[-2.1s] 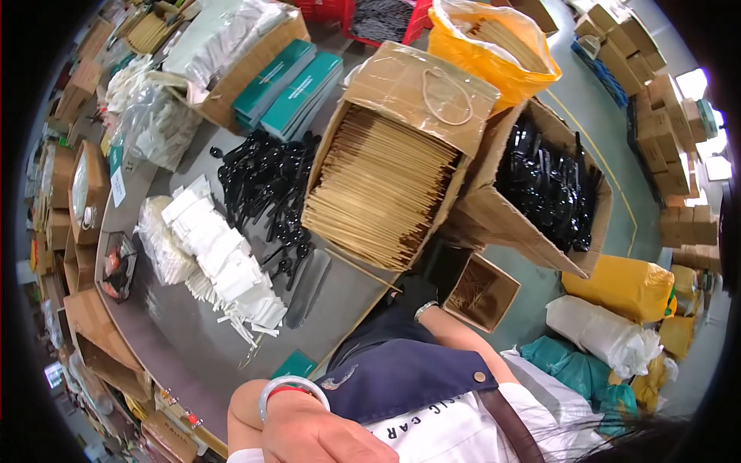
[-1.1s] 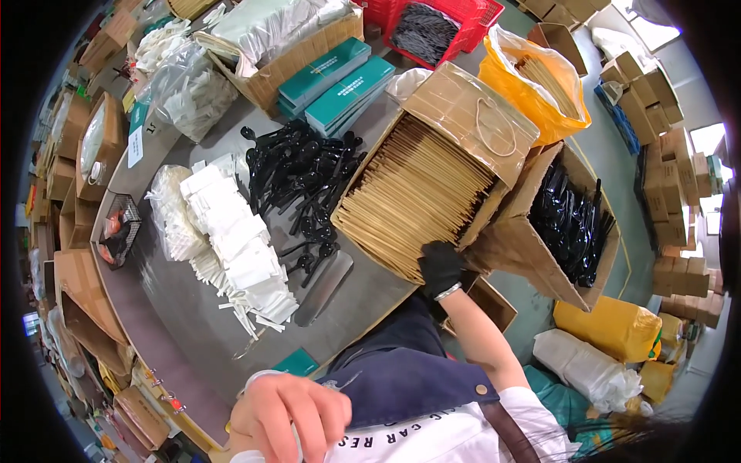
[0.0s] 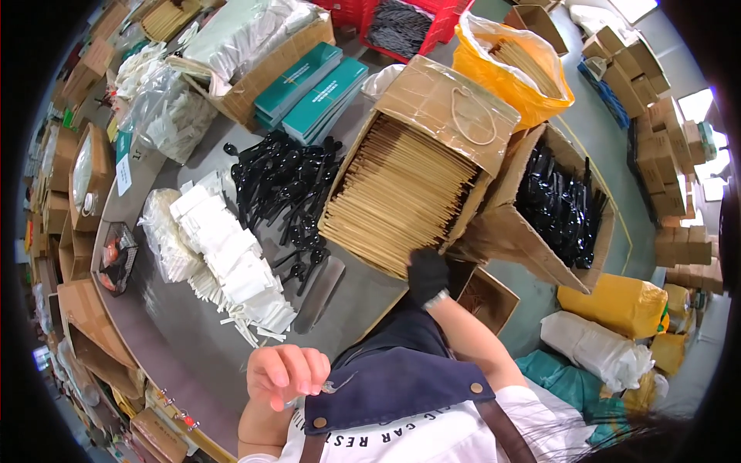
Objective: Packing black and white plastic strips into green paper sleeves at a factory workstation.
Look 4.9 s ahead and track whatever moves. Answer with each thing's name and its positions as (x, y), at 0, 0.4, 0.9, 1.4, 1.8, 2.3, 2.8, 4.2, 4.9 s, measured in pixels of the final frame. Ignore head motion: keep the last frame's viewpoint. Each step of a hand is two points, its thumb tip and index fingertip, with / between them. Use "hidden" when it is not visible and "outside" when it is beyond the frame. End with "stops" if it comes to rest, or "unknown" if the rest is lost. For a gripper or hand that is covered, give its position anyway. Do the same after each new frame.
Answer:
bunch of black plastic spoons: (558, 206) (558, 206) (558, 206) (550, 209) (548, 212) (542, 211) (542, 210) (561, 203) (588, 151)
left hand: (273, 411)/(281, 387) (344, 377)/(359, 352) (540, 205)/(522, 180) (542, 203)/(514, 159) (545, 199)/(510, 160) (534, 196)/(502, 167) (540, 192)/(522, 178) (562, 193)/(548, 180) (580, 142)/(558, 122)
right hand: (409, 263)/(414, 261) (507, 333)/(516, 325) (575, 247)/(582, 243) (566, 218)/(580, 225) (559, 219)/(575, 224) (559, 218)/(572, 224) (559, 214)/(562, 222) (583, 210)/(568, 195) (625, 154)/(590, 125)

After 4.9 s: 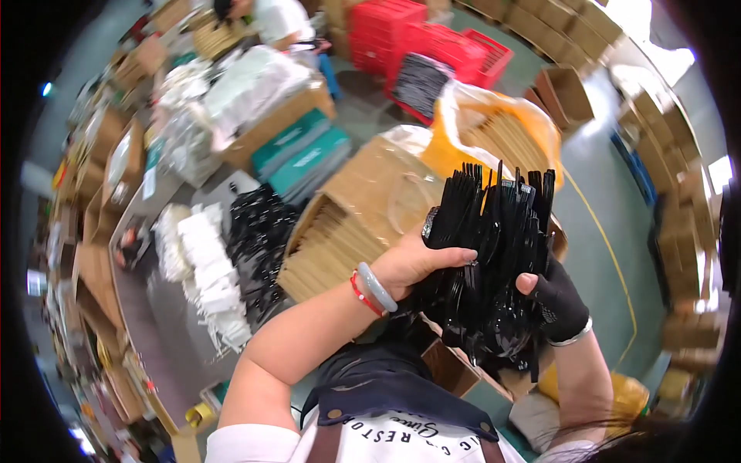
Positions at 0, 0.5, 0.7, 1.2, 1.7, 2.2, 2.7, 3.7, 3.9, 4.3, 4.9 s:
bunch of black plastic spoons: (489, 264) (223, 244) (237, 244) (252, 242) stops
left hand: (471, 255)/(468, 225) (220, 256)/(227, 244) (239, 263)/(242, 259) (254, 282)/(263, 296) (256, 293)/(256, 296) (253, 288)/(251, 281) (254, 292)/(254, 283) (484, 282)/(454, 261) (492, 279)/(455, 266) (482, 303)/(471, 283) (502, 316)/(492, 309)
right hand: (517, 280)/(500, 232) (211, 237)/(217, 223) (221, 247)/(225, 231) (248, 216)/(253, 205) (274, 211)/(278, 205) (275, 203)/(278, 202) (306, 276)/(306, 270) (514, 326)/(549, 330) (506, 325)/(542, 331) (504, 328)/(533, 325) (512, 335)/(519, 320)

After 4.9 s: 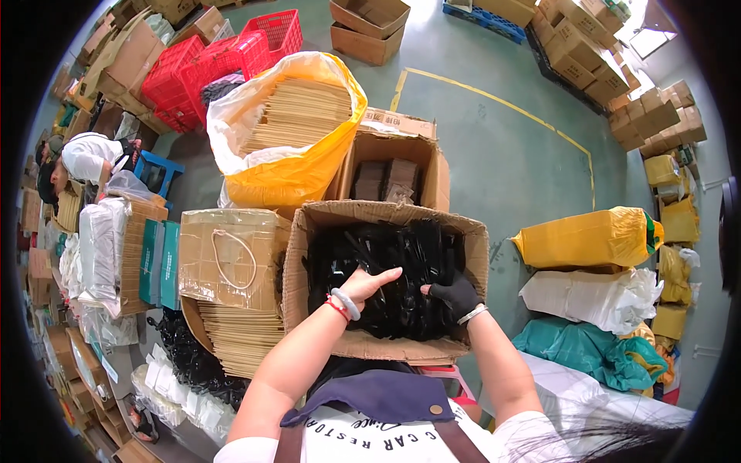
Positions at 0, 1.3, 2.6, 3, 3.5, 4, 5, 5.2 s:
bunch of black plastic spoons: (411, 281) (415, 285) (174, 389) (177, 392) (195, 372) stops
red plastic stool with woven seat: (452, 388) (452, 388) (452, 388) (452, 388) (452, 388) (452, 388) (458, 331) (459, 335)
left hand: (399, 278)/(393, 270) (413, 293)/(398, 266) (197, 408)/(181, 379) (189, 395)/(190, 390) (215, 379)/(222, 384) (238, 402)/(243, 401) (459, 410)/(480, 415) (452, 420)/(471, 425)
right hand: (423, 289)/(428, 263) (427, 294)/(422, 272) (191, 416)/(170, 367) (178, 395)/(167, 382) (192, 367)/(167, 347) (186, 398)/(167, 389) (224, 445)/(221, 441) (225, 434)/(222, 429)

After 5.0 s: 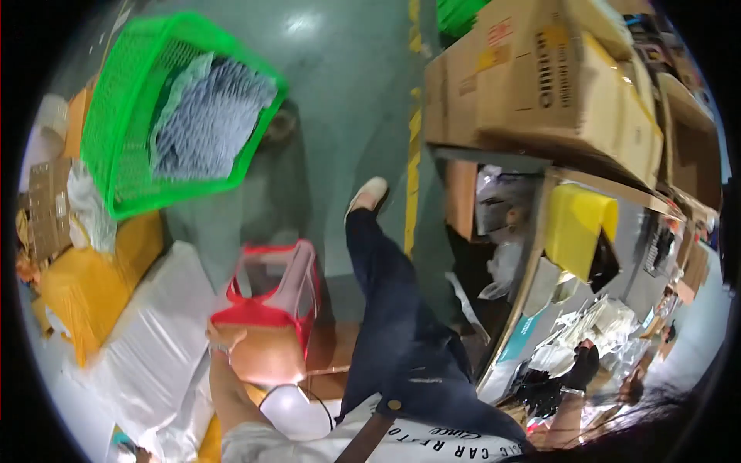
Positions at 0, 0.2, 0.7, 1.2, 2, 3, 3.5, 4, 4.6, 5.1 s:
red plastic stool with woven seat: (269, 310) (268, 318) (286, 318) (276, 312) (338, 301) hidden hidden hidden hidden hidden
stack of green paper sleeves: hidden hidden hidden hidden hidden (525, 429) (540, 405) (548, 431) (509, 420) (474, 386)
left hand: (244, 332)/(206, 317) (251, 334)/(211, 317) (275, 341)/(237, 316) (242, 320)/(219, 315) (357, 303)/(352, 295) (490, 331)/(507, 332) (506, 335)/(520, 328) (534, 381)/(551, 377) (508, 426)/(510, 415) (483, 397)/(492, 386)
right hand: (582, 346)/(582, 341) (569, 351)/(570, 346) (554, 359)/(557, 354) (564, 338)/(566, 333) (543, 389)/(550, 385) (526, 420)/(525, 420) (546, 396)/(537, 394) (543, 427)/(543, 426) (490, 427)/(499, 432) (412, 398)/(410, 398)

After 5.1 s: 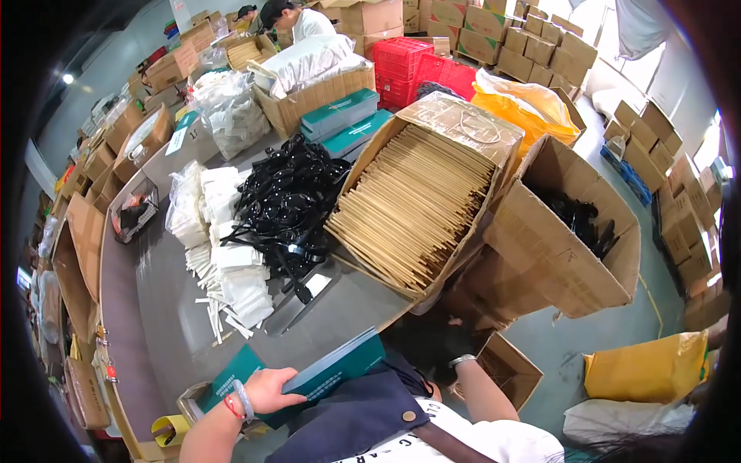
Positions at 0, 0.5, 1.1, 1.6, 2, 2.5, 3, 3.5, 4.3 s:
stack of green paper sleeves: (324, 375) (286, 351) (284, 358) (242, 381) (238, 394) (229, 392) stops
flat metal blade: (303, 299) (303, 299) (303, 299) (303, 299) (303, 299) (301, 307) (288, 312) (302, 318) (302, 333)
left hand: (303, 398)/(295, 381) (268, 385)/(256, 373) (255, 390)/(251, 375) (244, 396)/(222, 365) (266, 397)/(248, 354) (271, 382)/(249, 353) (259, 373)/(247, 369) (256, 373)/(246, 374) (258, 367)/(237, 357)
right hand: (443, 335)/(448, 330) (437, 337)/(440, 332) (328, 329)/(314, 322) (262, 355)/(273, 344) (287, 357)/(284, 347) (308, 316)/(306, 312) (290, 311)/(291, 311) (290, 308)/(284, 310) (275, 376)/(250, 353)

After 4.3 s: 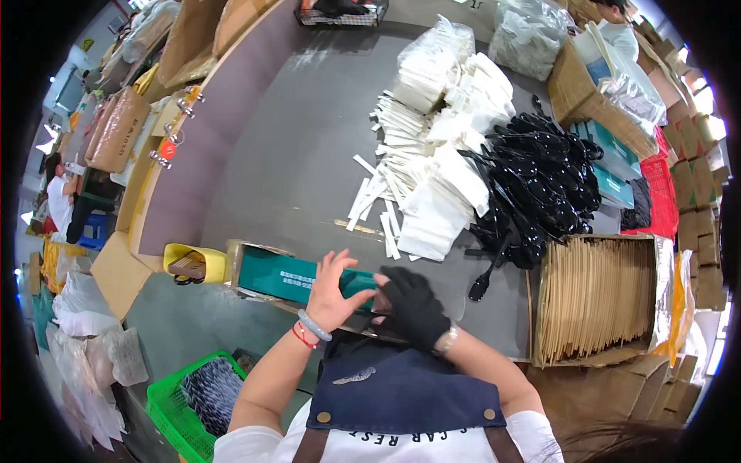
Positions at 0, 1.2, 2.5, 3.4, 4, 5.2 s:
flat metal blade: (446, 307) (448, 316) hidden hidden hidden (392, 331)
left hand: (367, 292)/(353, 262) (462, 231)/(462, 226) (440, 253)/(438, 248) (418, 227)/(417, 220) (432, 205)/(427, 189) (430, 204)/(427, 200)
right hand: (378, 317)/(377, 277) (379, 312)/(366, 282) (365, 295)/(366, 292) (367, 279)/(374, 273) (379, 277)/(389, 274) (403, 282)/(396, 274)

